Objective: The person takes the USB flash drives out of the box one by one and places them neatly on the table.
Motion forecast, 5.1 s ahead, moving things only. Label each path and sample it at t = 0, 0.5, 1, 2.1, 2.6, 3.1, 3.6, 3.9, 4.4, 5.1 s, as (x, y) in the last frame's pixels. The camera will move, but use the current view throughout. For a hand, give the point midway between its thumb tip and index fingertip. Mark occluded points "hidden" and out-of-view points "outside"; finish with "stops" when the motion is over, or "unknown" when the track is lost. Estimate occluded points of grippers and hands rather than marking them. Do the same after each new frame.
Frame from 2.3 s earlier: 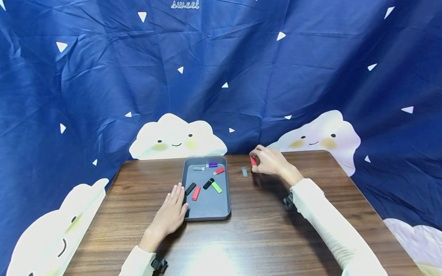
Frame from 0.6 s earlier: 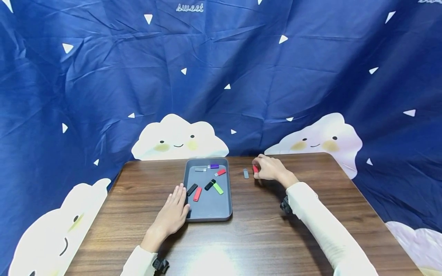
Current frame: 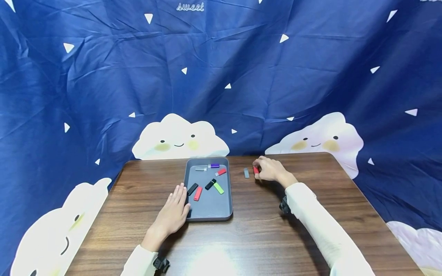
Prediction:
right hand: (260, 170) (259, 171) (259, 172) (258, 168) (253, 165) (249, 163) (242, 162) (238, 161) (233, 162) (229, 164)

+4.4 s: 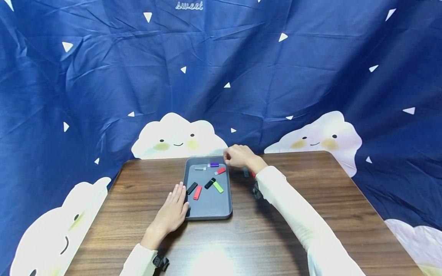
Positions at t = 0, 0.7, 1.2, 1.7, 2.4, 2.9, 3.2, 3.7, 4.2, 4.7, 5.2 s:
red USB flash drive with clear cap: (220, 171) (220, 171) (220, 171) (220, 171) (217, 173) (218, 176) (217, 180) (216, 180) (214, 178) (213, 176) (215, 174)
right hand: (232, 161) (228, 163) (225, 166) (224, 166) (225, 172) (225, 174) (221, 176) (220, 175) (220, 180) (217, 177) (218, 173)

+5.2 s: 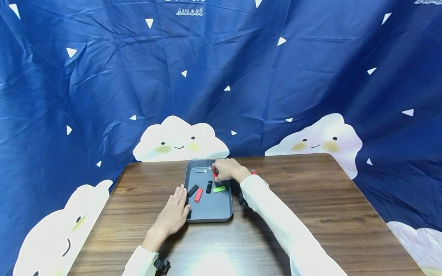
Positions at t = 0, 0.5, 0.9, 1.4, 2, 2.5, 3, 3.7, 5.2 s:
red USB flash drive with clear cap: (215, 176) (216, 173) (219, 172) (222, 172) (228, 172) (234, 171) (240, 171) (248, 171) (263, 170)
right hand: (219, 176) (219, 174) (221, 172) (226, 171) (232, 171) (238, 171) (244, 171) (253, 172) (267, 170)

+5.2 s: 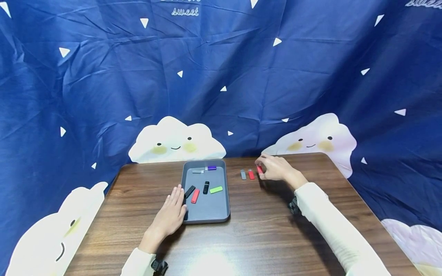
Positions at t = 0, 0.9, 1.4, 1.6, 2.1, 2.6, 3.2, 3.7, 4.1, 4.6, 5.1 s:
right hand: (264, 170) (265, 170) (264, 171) (264, 172) (263, 173) (263, 173) (263, 171) (261, 168) (253, 164) (241, 160) (229, 158)

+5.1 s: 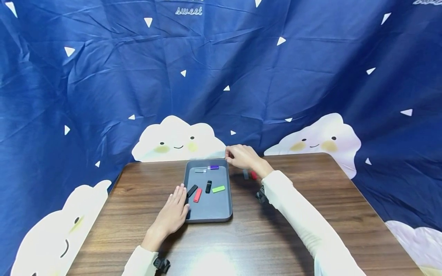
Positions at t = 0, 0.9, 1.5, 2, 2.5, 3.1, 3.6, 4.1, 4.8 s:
gray USB flash drive: (200, 170) (200, 170) (200, 170) (199, 170) (202, 177) (204, 179) (205, 177) (207, 174) (208, 172)
right hand: (232, 158) (212, 163) (210, 166) (207, 170) (210, 175) (210, 174) (209, 176) (212, 178) (213, 176)

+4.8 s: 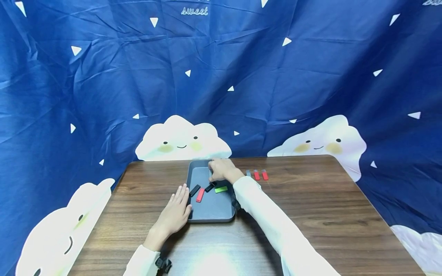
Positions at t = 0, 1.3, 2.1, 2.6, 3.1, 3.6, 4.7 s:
gray USB flash drive: (211, 172) (223, 169) (236, 168) (241, 168) (248, 168) (257, 166) (271, 168)
right hand: (215, 176) (226, 169) (239, 168) (244, 168) (251, 168) (260, 167) (275, 169)

